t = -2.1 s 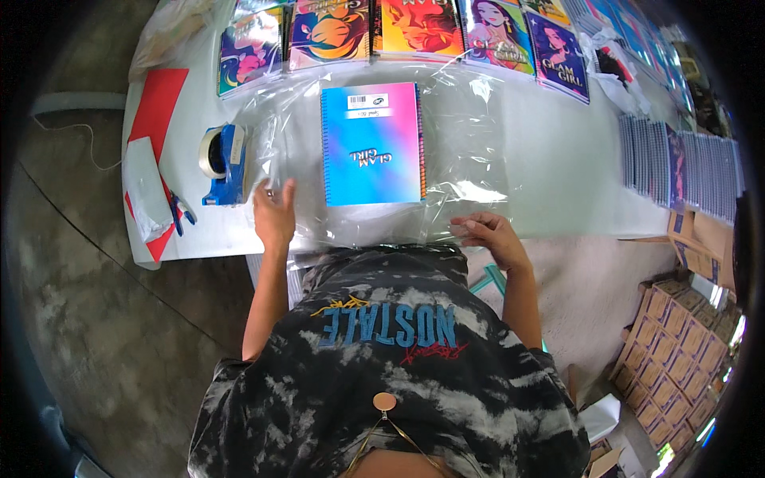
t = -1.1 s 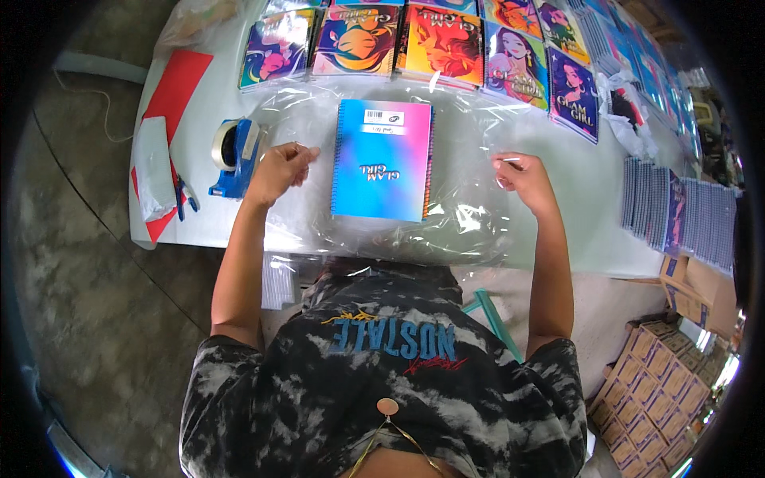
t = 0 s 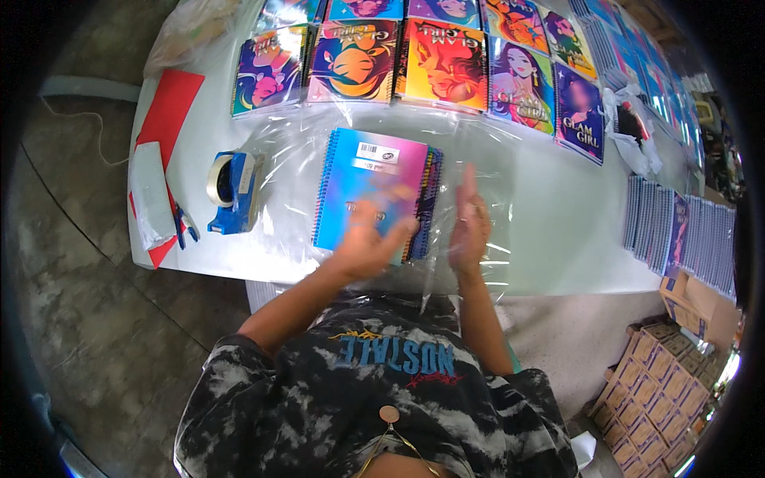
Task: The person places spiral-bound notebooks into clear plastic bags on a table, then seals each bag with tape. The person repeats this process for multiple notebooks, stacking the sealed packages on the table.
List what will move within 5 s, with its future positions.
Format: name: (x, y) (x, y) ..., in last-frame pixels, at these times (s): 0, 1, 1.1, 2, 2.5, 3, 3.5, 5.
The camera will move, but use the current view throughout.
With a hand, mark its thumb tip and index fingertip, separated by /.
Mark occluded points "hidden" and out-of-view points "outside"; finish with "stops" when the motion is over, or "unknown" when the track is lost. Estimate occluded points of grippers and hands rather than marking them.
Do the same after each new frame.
stack of spiral notebooks: (377, 194) (400, 195) (405, 194) (396, 195) (400, 194) (402, 187) (407, 186) (389, 179)
left hand: (410, 228)/(405, 193) (346, 197)/(333, 211) (360, 197)/(353, 207) (400, 46)/(384, 48) (376, 170)/(370, 142) (395, 193)/(390, 152) (375, 295)/(392, 280) (344, 164)/(338, 149)
right hand: (467, 206)/(469, 171) (475, 199)/(469, 177) (461, 196)/(453, 178) (381, 199)/(392, 197) (380, 195)/(390, 193) (383, 190)/(389, 190) (381, 204)/(391, 206) (400, 184)/(439, 144)

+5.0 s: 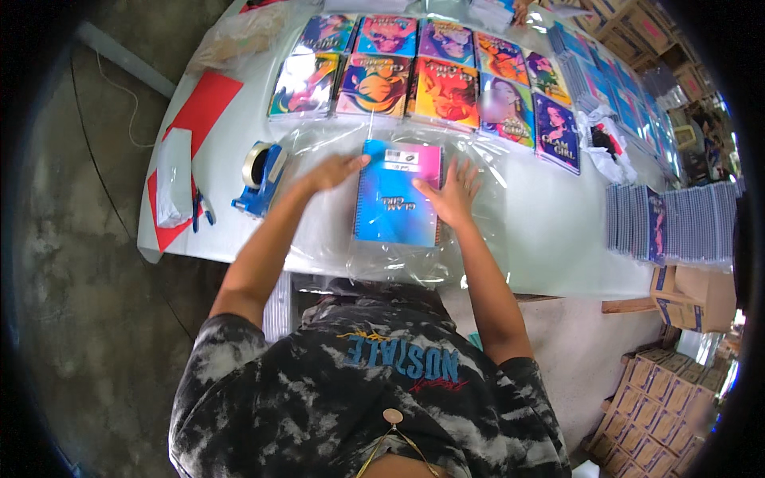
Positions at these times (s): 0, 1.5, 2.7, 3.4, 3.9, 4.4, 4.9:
stack of spiral notebooks: (399, 194) (405, 167) stops
clear plastic bag: (404, 197) (406, 173) stops
left hand: (369, 163)/(361, 157) (397, 78)/(397, 75) (240, 194)/(252, 199) (391, 216)/(391, 236) (394, 200)/(395, 214) (386, 198)/(392, 203) (379, 223)/(383, 232)
right hand: (411, 190)/(444, 160) (406, 186)/(398, 164) (423, 185)/(418, 194) (419, 172)/(423, 148) (412, 180)/(421, 169) (413, 184)/(417, 171) (410, 185)/(400, 172)

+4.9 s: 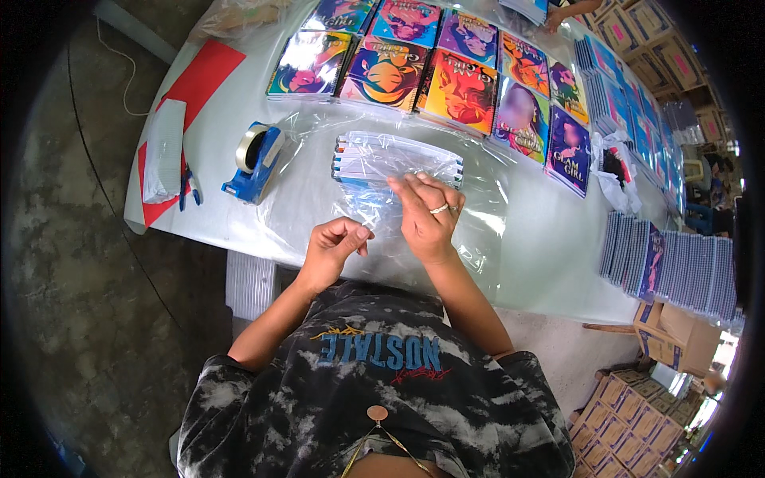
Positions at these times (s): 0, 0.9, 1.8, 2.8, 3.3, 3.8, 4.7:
stack of spiral notebooks: (397, 170) (388, 171) (362, 178) (396, 165) (400, 174) (401, 169) (407, 168)
clear plastic bag: (393, 182) (387, 178) (368, 165) (398, 165) (396, 181) (400, 170) (412, 168)
left hand: (364, 230)/(367, 239) (357, 204)/(353, 231) (340, 142)/(333, 139) (370, 170)/(356, 138) (182, 60)/(259, 24) (366, 175)/(346, 138) (381, 169)/(383, 107)
right hand: (401, 191)/(391, 180) (385, 197)/(392, 141) (388, 164)/(406, 146) (403, 193)/(450, 154) (504, 203)/(494, 193) (389, 197)/(395, 157) (398, 196)/(407, 159)

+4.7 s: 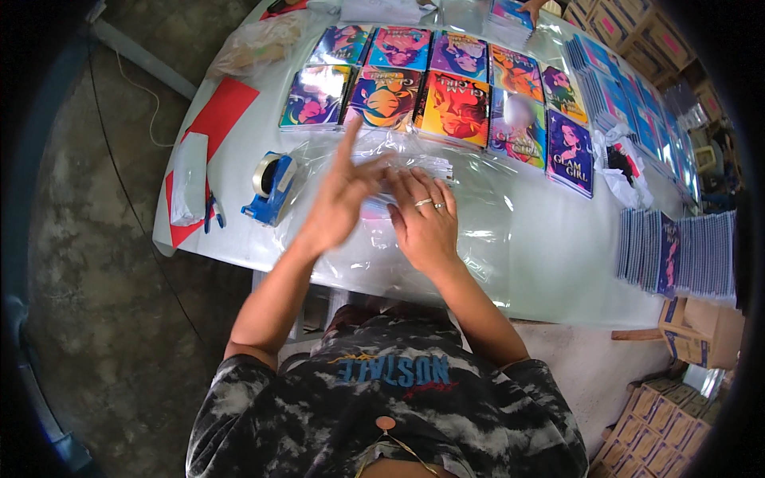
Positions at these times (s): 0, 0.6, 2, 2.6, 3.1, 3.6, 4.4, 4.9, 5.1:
stack of spiral notebooks: (400, 182) (400, 178) (402, 182) (393, 177) (395, 246) (678, 246) (679, 254) stops
clear plastic bag: (400, 179) (401, 172) (401, 183) (393, 177) (395, 246) (678, 246) (679, 254) stops
dark purple notebook: (570, 152) (570, 152) (570, 152) (570, 152) (570, 152) (570, 152) (592, 165) (621, 240) (609, 249)
left hand: (370, 181)/(368, 128) (395, 160)/(401, 148) (234, 215)/(236, 219) (391, 195)/(388, 215) (371, 217)/(383, 225) (658, 226)/(651, 180) (587, 176)/(585, 166) (526, 171)/(525, 133) (526, 168)/(523, 143)
right hand: (393, 207)/(396, 172) (399, 195)/(395, 174) (412, 190)/(416, 197) (404, 198)/(392, 167) (406, 288)/(414, 260) (671, 305)/(667, 279) (600, 217)/(598, 212) (621, 270)/(619, 257) (612, 284)/(612, 272)

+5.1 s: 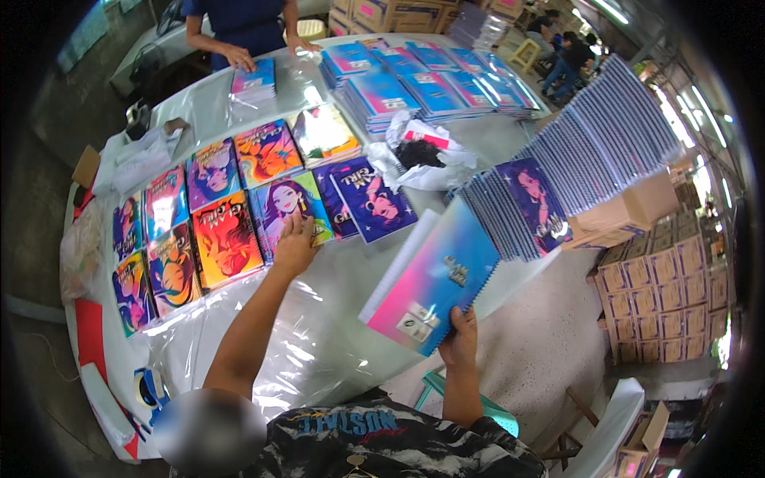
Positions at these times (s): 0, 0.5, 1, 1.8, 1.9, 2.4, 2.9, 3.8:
dark purple notebook: (433, 277) (276, 323) (253, 356) hidden hidden hidden hidden hidden
green and purple notebook: (290, 215) (134, 264) (210, 361) (199, 360) (199, 360) (199, 360) (199, 360) hidden
dark notebook with orange face: (173, 270) (173, 270) (173, 270) (198, 317) (226, 361) (214, 376) (214, 376) hidden
red and yellow notebook: (227, 239) (227, 239) (227, 239) (265, 216) (275, 227) (277, 302) (266, 290) (242, 372)
left hand: (322, 241)/(307, 218) (107, 305)/(123, 284) (239, 397)/(228, 381) (221, 364)/(214, 351) (254, 405)/(244, 395) (155, 283)/(131, 281) (124, 314)/(123, 303) (135, 230)/(111, 230)
right hand: (456, 308)/(453, 290) (304, 353)/(303, 327) (261, 345)/(265, 331) (271, 226)/(285, 209) (288, 236)/(303, 219) (299, 314)/(281, 305) (292, 301)/(273, 291) (231, 186)/(254, 163)

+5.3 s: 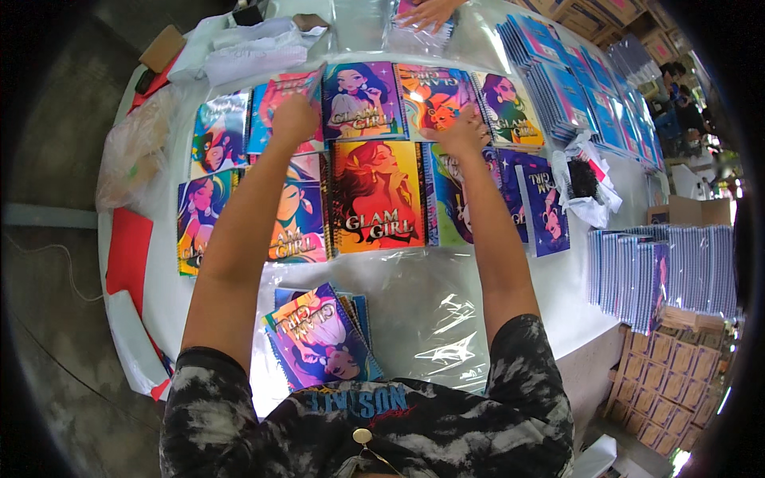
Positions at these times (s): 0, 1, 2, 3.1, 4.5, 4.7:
orange and pink notebook: (438, 103) (312, 334) (310, 362) hidden hidden hidden
yellow and green notebook: (508, 110) (508, 110) (395, 160) (328, 433) (340, 345) (343, 339)
left hand: (313, 107)/(298, 105) (352, 348)/(333, 319) (327, 350)/(273, 332) (307, 435)/(262, 359) (324, 362)/(318, 349) (322, 350)/(321, 345)
right hand: (427, 130)/(471, 111) (488, 169)/(499, 157) (477, 186)/(474, 171) (361, 428)/(399, 364) (360, 363)/(380, 345) (361, 353)/(379, 345)

